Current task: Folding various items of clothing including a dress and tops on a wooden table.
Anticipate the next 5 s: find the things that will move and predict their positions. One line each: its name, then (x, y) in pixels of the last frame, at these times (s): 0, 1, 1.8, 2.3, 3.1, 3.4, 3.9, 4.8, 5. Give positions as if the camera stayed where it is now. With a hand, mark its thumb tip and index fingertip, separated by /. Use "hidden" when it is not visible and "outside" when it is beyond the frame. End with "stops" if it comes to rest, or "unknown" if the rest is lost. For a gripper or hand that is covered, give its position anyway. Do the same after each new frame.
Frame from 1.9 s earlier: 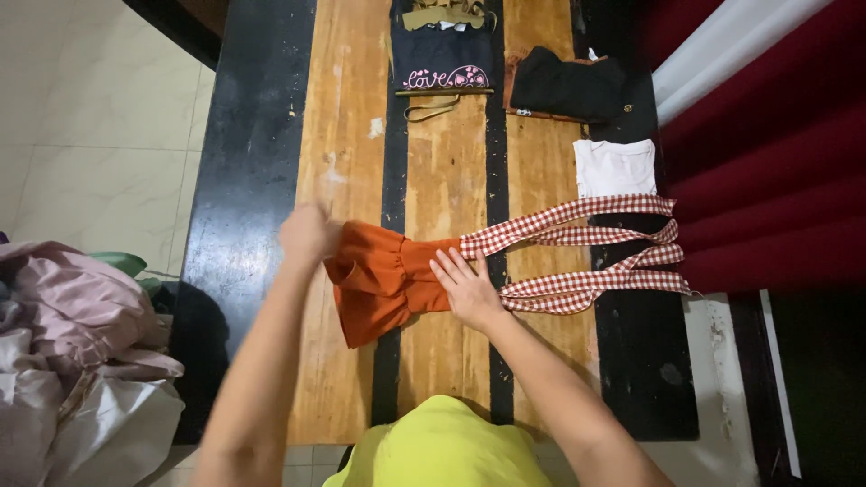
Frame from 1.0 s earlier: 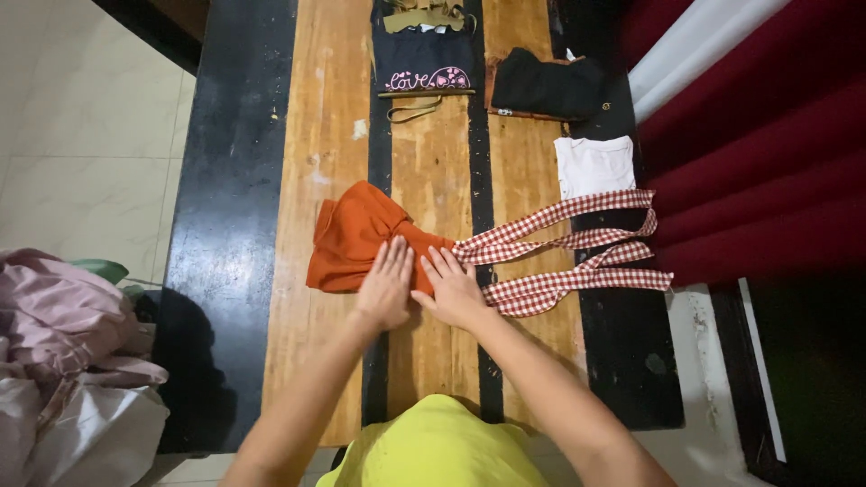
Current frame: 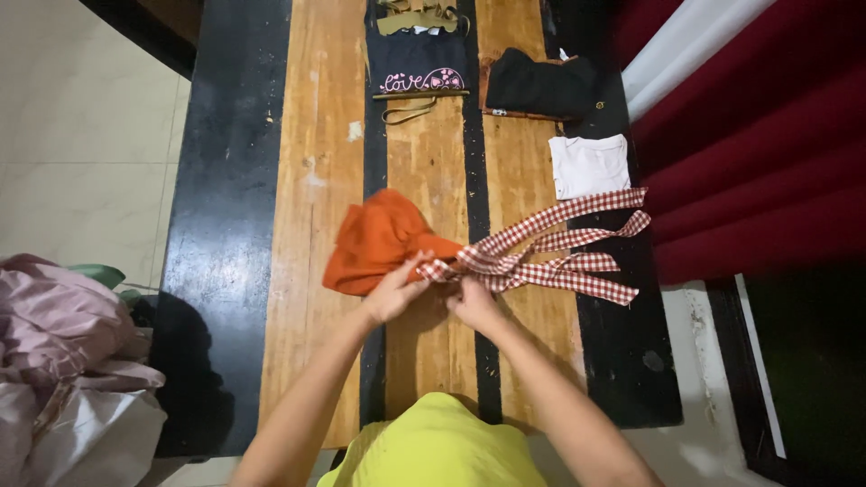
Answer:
orange dress with gingham straps: (392, 248) (390, 289) (379, 286) (389, 276) (367, 286) (368, 291) (375, 303) (403, 265) (424, 251)
left hand: (425, 283)/(428, 252) (357, 260)/(388, 266) (385, 307)/(382, 305) (371, 268)/(369, 253) (341, 284)/(360, 260) (345, 284)/(361, 267) (356, 294)/(365, 275) (371, 270)/(389, 238) (395, 250)/(418, 221)
right hand: (451, 301)/(448, 286) (410, 276)/(423, 268) (407, 283)/(425, 289) (437, 279)/(449, 251) (515, 263)/(507, 256) (557, 246)/(557, 245) (453, 297)/(456, 300) (456, 208)/(432, 197) (440, 224)/(412, 215)

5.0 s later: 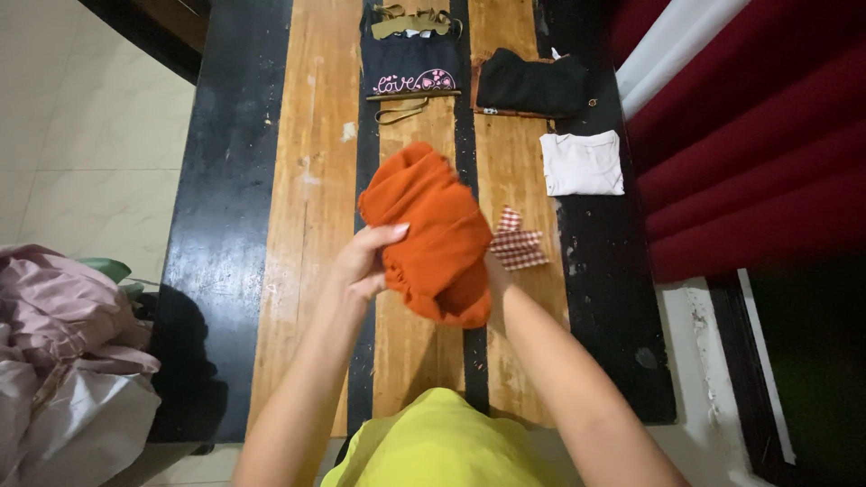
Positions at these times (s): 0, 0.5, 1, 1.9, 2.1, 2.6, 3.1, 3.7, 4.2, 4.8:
orange dress with gingham straps: (430, 233) (437, 229) (452, 239) (449, 177) (458, 169) (546, 104) (554, 168) (583, 122) (591, 81) (560, 159)
left hand: (402, 229)/(424, 203) (409, 239)/(417, 214) (427, 244)/(435, 224) (434, 179)/(443, 164) (439, 163)/(452, 149) (526, 102)/(541, 82) (545, 161)/(553, 156) (579, 135)/(567, 116) (588, 96)/(580, 85) (542, 180)/(544, 176)
right hand: (446, 207)/(419, 199) (488, 153)/(455, 159) (488, 171)/(479, 165) (466, 212)/(454, 205) (444, 252)/(440, 236) (518, 201)/(502, 201) (549, 235)/(539, 220) (608, 153)/(561, 155) (603, 113)/(597, 116) (603, 162)/(583, 151)

